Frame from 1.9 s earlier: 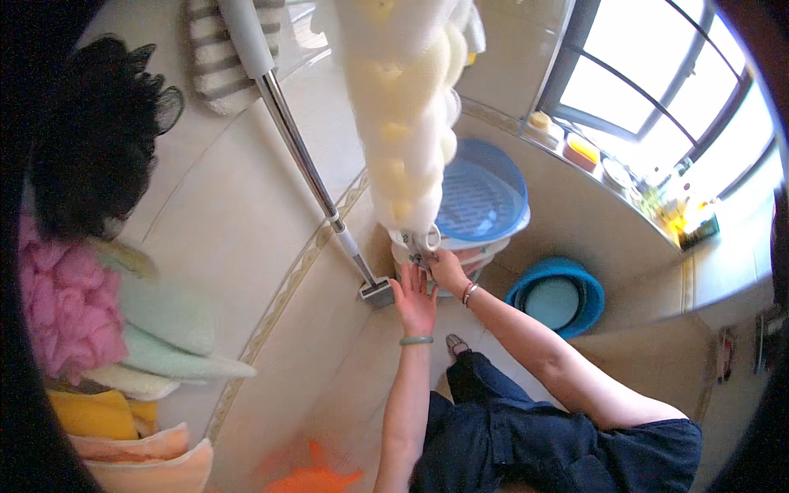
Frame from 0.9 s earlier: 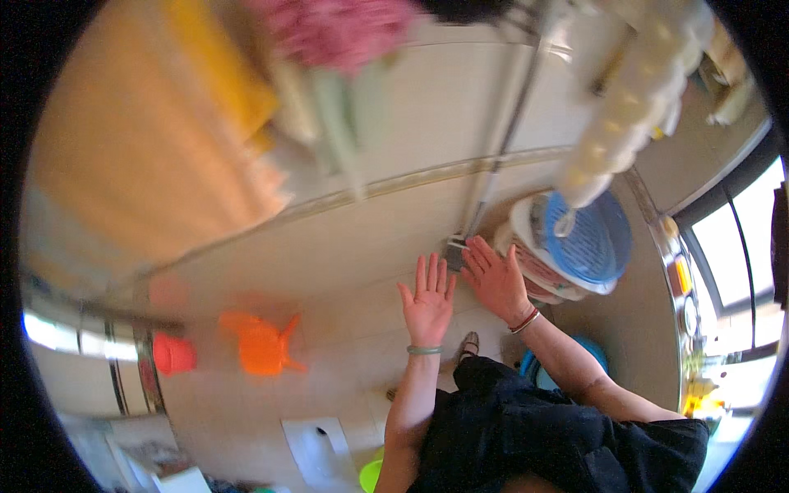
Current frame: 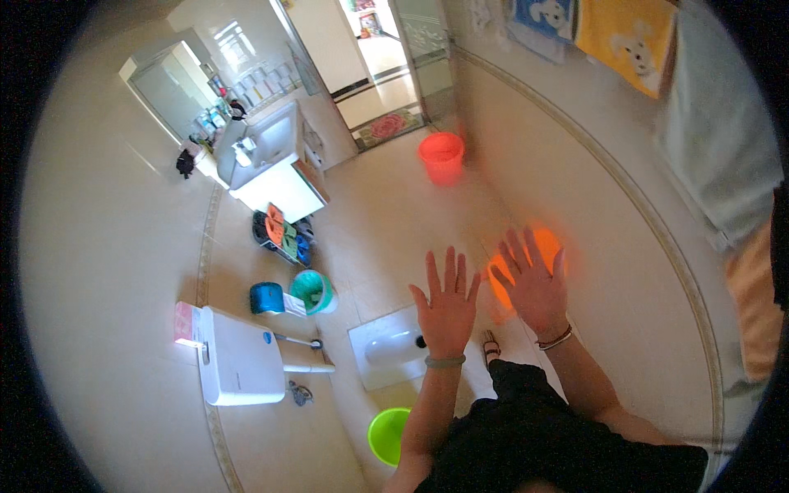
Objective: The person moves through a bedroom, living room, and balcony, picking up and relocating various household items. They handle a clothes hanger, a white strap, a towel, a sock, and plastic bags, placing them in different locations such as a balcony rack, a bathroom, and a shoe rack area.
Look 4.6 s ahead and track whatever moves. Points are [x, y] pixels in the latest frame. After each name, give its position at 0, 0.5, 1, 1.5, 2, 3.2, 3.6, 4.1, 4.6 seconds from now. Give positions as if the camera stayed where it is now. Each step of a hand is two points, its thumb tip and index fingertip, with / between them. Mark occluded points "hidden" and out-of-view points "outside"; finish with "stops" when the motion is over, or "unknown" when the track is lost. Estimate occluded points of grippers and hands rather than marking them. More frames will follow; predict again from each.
left hand: [410, 283]/[430, 251] [331, 192]/[339, 168] [308, 116]/[316, 103] [311, 86]/[319, 77] [314, 66]/[320, 60] [311, 43]/[313, 40] [291, 51]/[291, 50] [269, 62]/[268, 61] [245, 80]/[242, 80]
right hand: [565, 248]/[525, 228] [441, 124]/[410, 122] [381, 74]/[363, 77] [365, 56]/[351, 59] [356, 45]/[345, 47] unknown

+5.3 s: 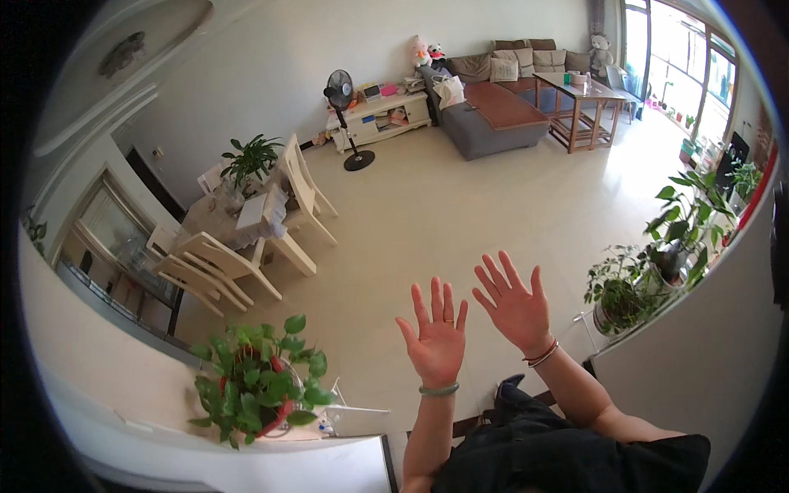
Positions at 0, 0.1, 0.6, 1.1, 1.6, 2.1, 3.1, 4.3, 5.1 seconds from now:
left hand: [396, 319]/[413, 285] [384, 283]/[399, 254] unknown

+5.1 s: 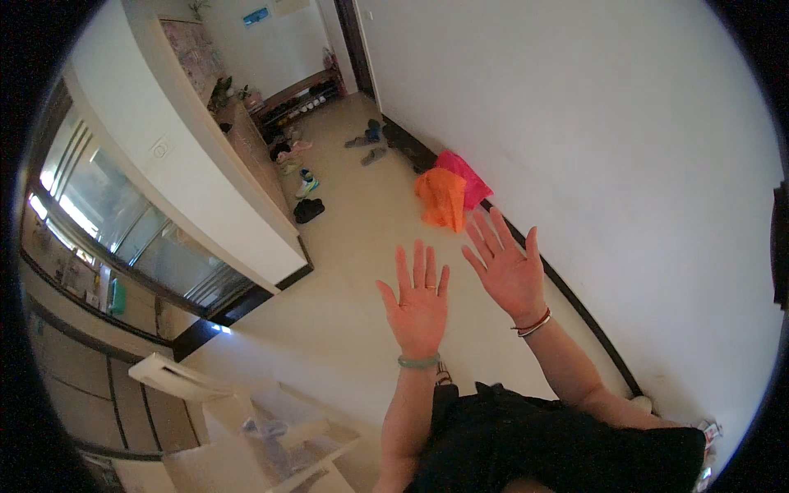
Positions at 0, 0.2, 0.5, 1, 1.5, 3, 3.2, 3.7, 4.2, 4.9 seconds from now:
left hand: [378, 281]/[399, 246] [367, 220]/[388, 193] [363, 166]/[381, 148] [337, 100]/[350, 90] [331, 61]/[342, 54] [354, 34]/[362, 31] [356, 35]/[364, 33] [364, 47]/[372, 48] [393, 85]/[400, 91] [407, 90]/[412, 89]
right hand: [537, 225]/[492, 207] [506, 176]/[468, 162] [465, 134]/[437, 126] [409, 73]/[388, 72] [381, 42]/[367, 43] [376, 21]/[371, 28] [376, 21]/[370, 28] [390, 45]/[385, 50] [409, 104]/[409, 108] [434, 162]/[434, 165]

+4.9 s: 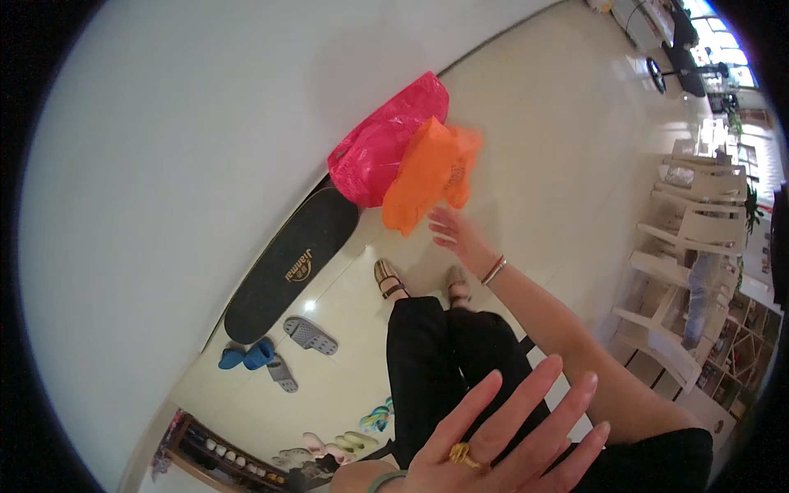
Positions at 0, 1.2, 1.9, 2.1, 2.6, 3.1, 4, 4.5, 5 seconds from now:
orange printed bag: [430, 173] [440, 172] [433, 251] [439, 237] [445, 227] [412, 243] [464, 245] [467, 236] [475, 243]
left hand: [571, 445]/[618, 424] [435, 186]/[425, 184] [391, 324]/[389, 327] [386, 298]/[367, 296] [408, 221]/[395, 217] [355, 248]/[363, 249] [428, 260]/[397, 252] [430, 250]/[423, 244] [467, 266]/[457, 257]
right hand: [449, 208]/[434, 210] [478, 190]/[471, 201] [484, 232]/[481, 230] [480, 246]/[478, 242] [473, 221]/[475, 220] [471, 220]/[465, 222] [504, 243]/[509, 239] [465, 236]/[468, 241] [490, 247]/[487, 229]

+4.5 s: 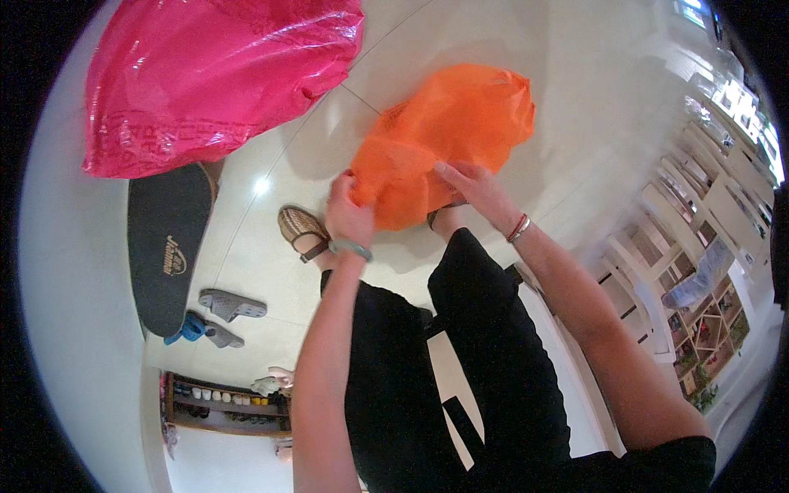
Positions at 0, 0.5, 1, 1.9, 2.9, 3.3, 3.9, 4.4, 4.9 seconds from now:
orange printed bag: [441, 142] [466, 189] [427, 280] [375, 252] [498, 330] [467, 247] [497, 50] [521, 40] [512, 122]
pink plastic bag: [216, 80] [216, 80] [216, 80] [216, 80] [216, 80] [216, 80] [216, 80] outside [263, 13]
left hand: [369, 189]/[355, 177] [434, 290]/[414, 255] [440, 309]/[428, 259] [366, 342]/[390, 273] [491, 425]/[477, 275] [381, 349]/[435, 234] [539, 174]/[482, 61] [168, 36]/[139, 17] [175, 90]/[158, 69]
right hand: [437, 173]/[442, 174] [489, 247]/[489, 196] [467, 327]/[445, 305] [489, 366]/[489, 307] [562, 290]/[476, 284] [554, 208]/[498, 192] [498, 141]/[490, 63] [549, 51]/[540, 24] [541, 116]/[517, 81]

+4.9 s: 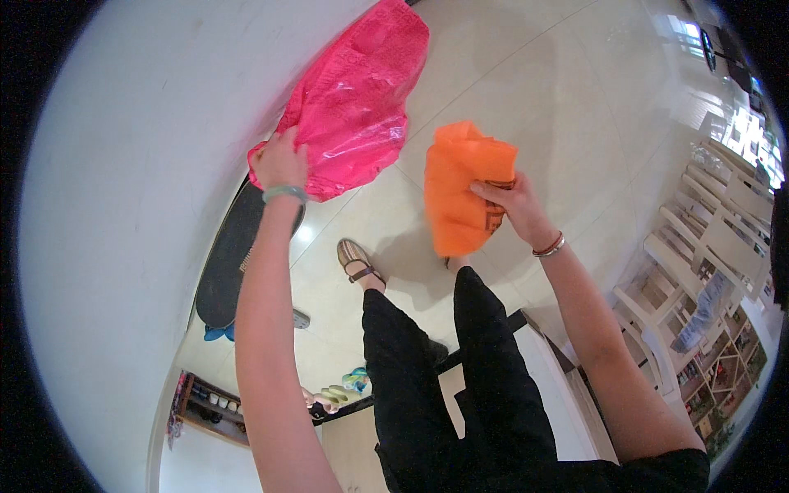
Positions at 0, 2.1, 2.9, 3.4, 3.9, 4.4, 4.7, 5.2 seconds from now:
pink plastic bag: [350, 108] [434, 291] [501, 254] [498, 295] [509, 279] [485, 220] [491, 240] [430, 242]
left hand: [303, 148]/[291, 130] [485, 434]/[503, 412] [542, 391]/[543, 356] [510, 454]/[536, 431] [504, 456]/[535, 438] [353, 288]/[225, 182] [413, 272]/[382, 198] [328, 266]/[336, 247]
right hand: [475, 184]/[472, 168] [458, 277]/[455, 250] [549, 324]/[545, 296] [538, 324]/[533, 298] [536, 320]/[530, 295] [550, 307]/[542, 281] [567, 299]/[558, 275] [583, 268]/[568, 250]

